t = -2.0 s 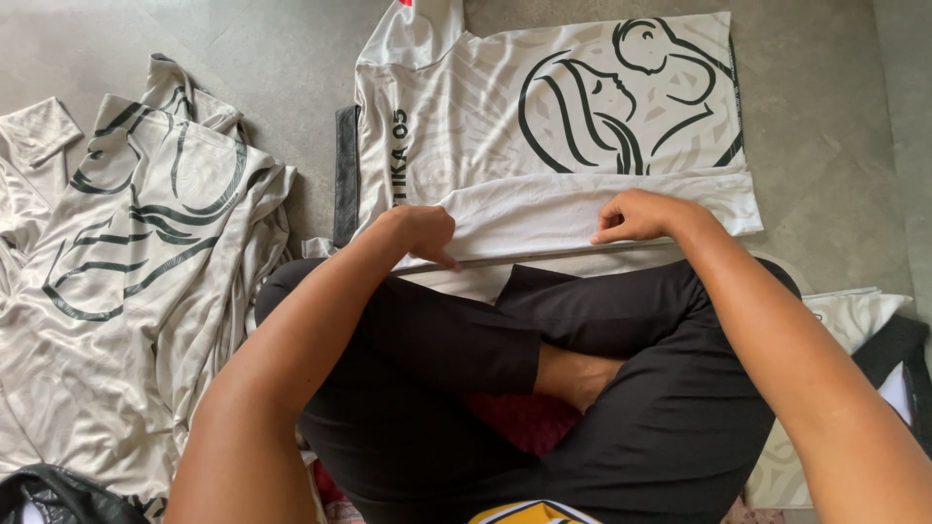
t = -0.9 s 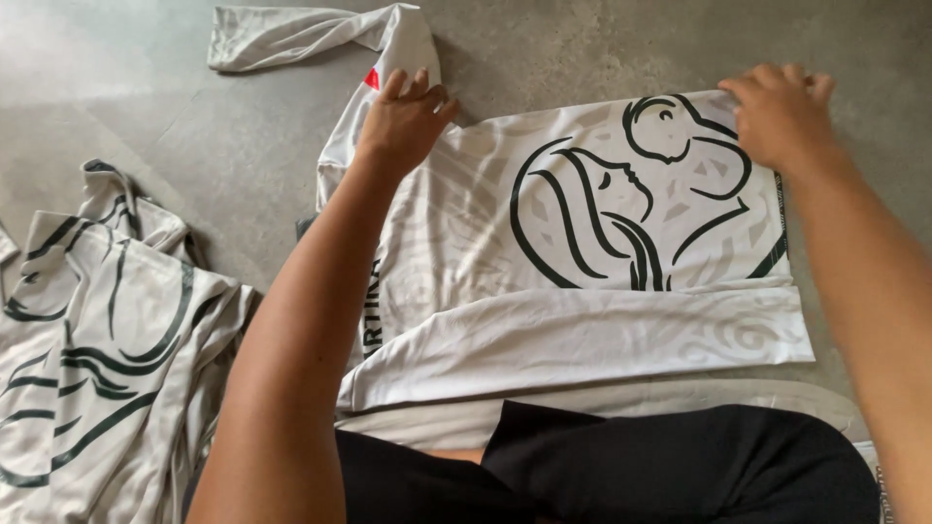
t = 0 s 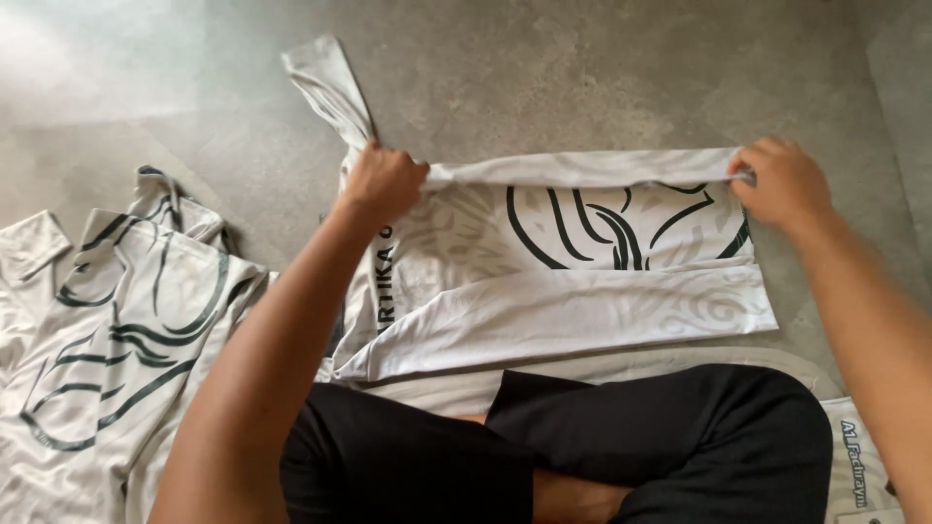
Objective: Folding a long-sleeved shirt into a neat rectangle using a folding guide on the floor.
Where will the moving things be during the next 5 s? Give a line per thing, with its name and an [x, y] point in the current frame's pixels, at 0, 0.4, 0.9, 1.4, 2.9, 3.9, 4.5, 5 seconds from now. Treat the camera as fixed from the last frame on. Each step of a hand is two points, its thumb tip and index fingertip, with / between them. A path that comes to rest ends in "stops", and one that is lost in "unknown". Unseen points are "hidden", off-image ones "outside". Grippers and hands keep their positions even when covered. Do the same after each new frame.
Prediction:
white long-sleeved shirt with black print: [553, 255] [542, 253] [539, 260] [535, 266] [539, 258] [528, 261] [535, 260] [539, 258]
left hand: [415, 182]/[410, 179] [445, 278]/[420, 268] [379, 223]/[370, 214] [458, 325]/[471, 311] [357, 207]/[354, 200] [354, 213]/[353, 180] [407, 226]/[397, 210] [454, 235]/[451, 221]
right hand: [742, 182]/[740, 172] [744, 220]/[735, 215] [641, 226]/[657, 209] [519, 318]/[492, 273] [627, 210]/[637, 201] [660, 193]/[681, 158] [599, 230]/[604, 219] [725, 218]/[750, 216]

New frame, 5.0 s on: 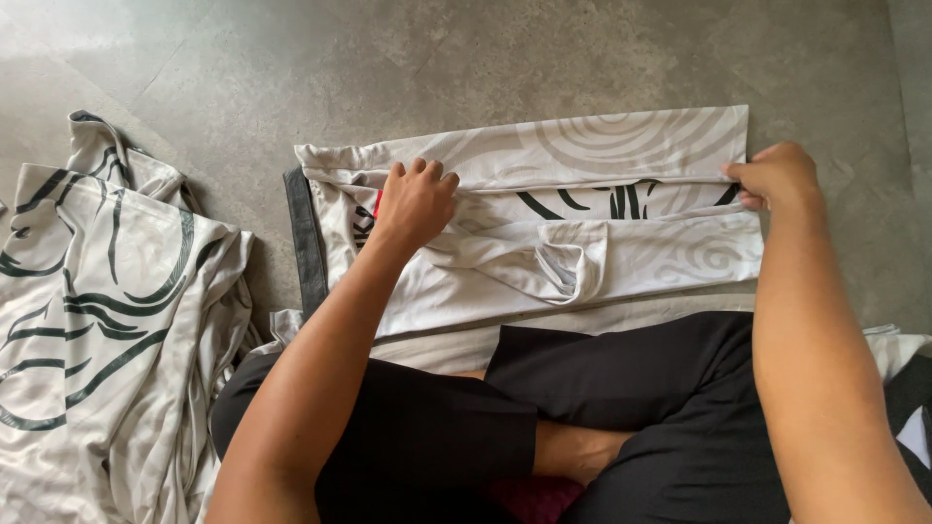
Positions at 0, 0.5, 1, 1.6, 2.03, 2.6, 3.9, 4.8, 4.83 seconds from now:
left hand: [447, 196]/[444, 181] [443, 207]/[444, 205] [444, 199]/[419, 145] [446, 195]/[406, 145] [416, 194]/[400, 157] [366, 224]/[363, 177] [286, 210]/[313, 175] [293, 193]/[299, 171] [294, 192]/[299, 172]
right hand: [729, 171]/[754, 169] [747, 160]/[763, 135] [537, 188]/[534, 145] [692, 125]/[712, 97] [507, 265]/[513, 234] [596, 245]/[611, 228] [566, 186]/[561, 156] [657, 152]/[696, 129] [657, 152]/[696, 129]

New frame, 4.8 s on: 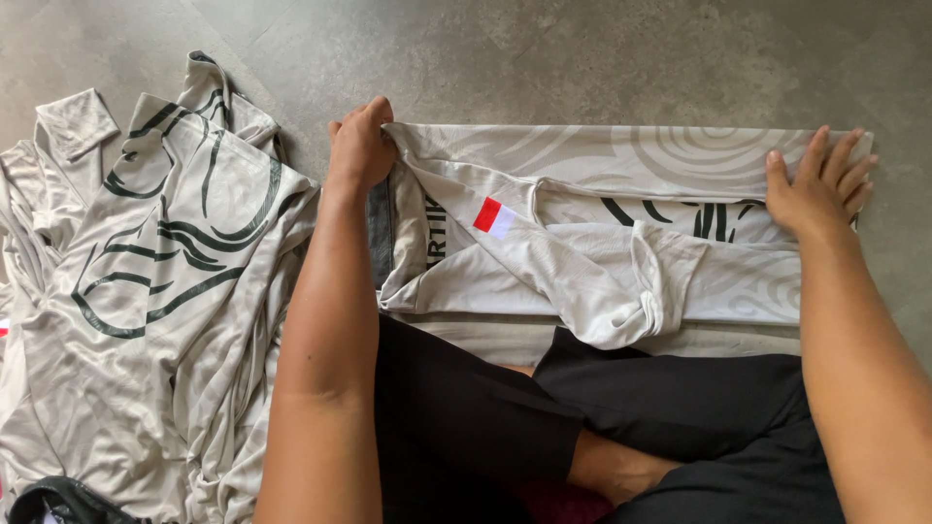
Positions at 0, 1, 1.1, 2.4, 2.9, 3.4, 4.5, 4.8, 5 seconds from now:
white long-sleeved shirt with black print: [615, 223] [622, 213] [623, 215] [623, 214] [619, 212] [623, 211] [628, 202] stops
left hand: [380, 143]/[389, 123] [427, 192]/[437, 163] [427, 197]/[429, 168] [420, 156]/[415, 149] [418, 152]/[410, 147] [418, 143]/[410, 143] [431, 132]/[432, 131] [424, 119]/[423, 116] [425, 120]/[420, 117]
right hand: [778, 155]/[831, 133] [598, 276]/[616, 264] [614, 264]/[626, 264] [725, 202]/[727, 195] [775, 173]/[780, 182] [810, 186]/[827, 174] [890, 159]/[877, 153] [910, 159]/[901, 120] [887, 153]/[878, 124]

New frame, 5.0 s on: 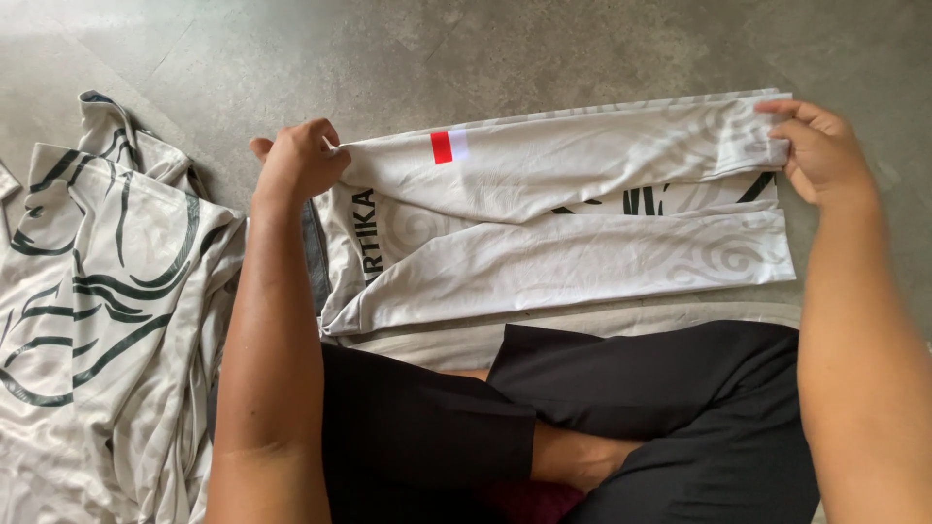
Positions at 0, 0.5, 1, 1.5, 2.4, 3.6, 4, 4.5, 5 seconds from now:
left hand: [338, 154]/[334, 151] [332, 153]/[328, 149] [325, 154]/[321, 149] [327, 150]/[319, 151] [492, 210]/[479, 156] [493, 210]/[469, 151] stops
right hand: [776, 133]/[763, 107] [769, 128]/[757, 101] [771, 129]/[758, 109] [769, 123]/[777, 111] [537, 196]/[531, 151] [618, 142]/[627, 96] [605, 166]/[596, 131] [610, 136]/[622, 92] [594, 153]/[599, 113]

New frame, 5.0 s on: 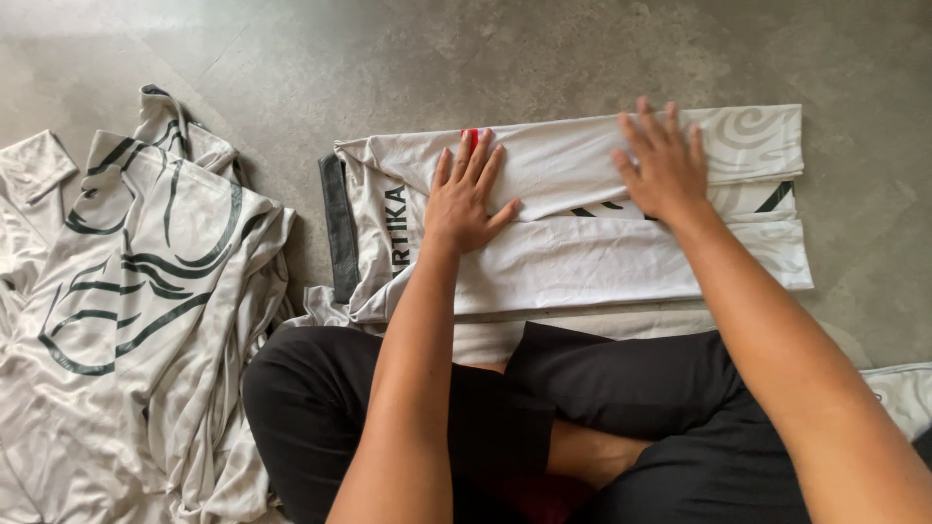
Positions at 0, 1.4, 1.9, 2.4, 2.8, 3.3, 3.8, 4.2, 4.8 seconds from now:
left hand: [518, 204]/[500, 148] [521, 194]/[507, 134] [418, 158]/[406, 119] [439, 148]/[404, 107] [429, 165]/[410, 129] [483, 187]/[457, 140] [484, 182]/[459, 134] stops
right hand: [617, 156]/[624, 120] [520, 197]/[540, 148] [524, 198]/[543, 142] [522, 198]/[541, 143] [521, 199]/[540, 148] [520, 196]/[539, 146] [525, 189]/[541, 141] [625, 167]/[629, 127] [714, 147]/[722, 109]

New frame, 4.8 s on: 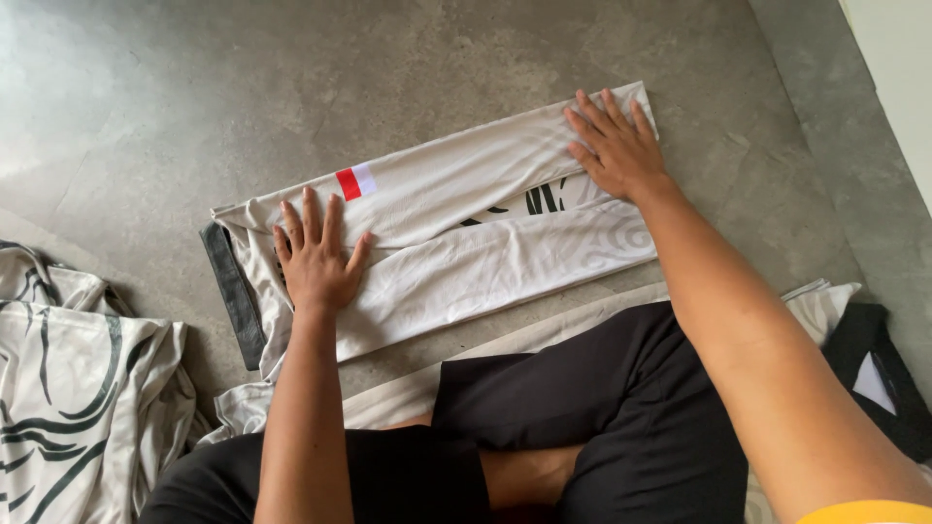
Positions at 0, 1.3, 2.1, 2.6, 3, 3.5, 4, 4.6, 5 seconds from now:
white long-sleeved shirt with black print: [444, 230] [471, 223] [479, 221] [475, 217] [423, 220] [411, 223] [408, 232] stops
left hand: [369, 236]/[332, 195] [503, 186]/[511, 167] [644, 131]/[645, 135] [603, 125]/[607, 133] [518, 145]/[522, 155] [483, 150]/[494, 151] [559, 200]/[542, 148] [579, 246]/[542, 197] [596, 282]/[593, 247]
right hand: [572, 147]/[570, 110] [665, 207]/[680, 190] [669, 206]/[672, 202] [608, 207]/[617, 203] [526, 229]/[532, 216] [491, 230]/[513, 229] [535, 139]/[535, 115] [505, 169]/[502, 134] [492, 168]/[494, 130]

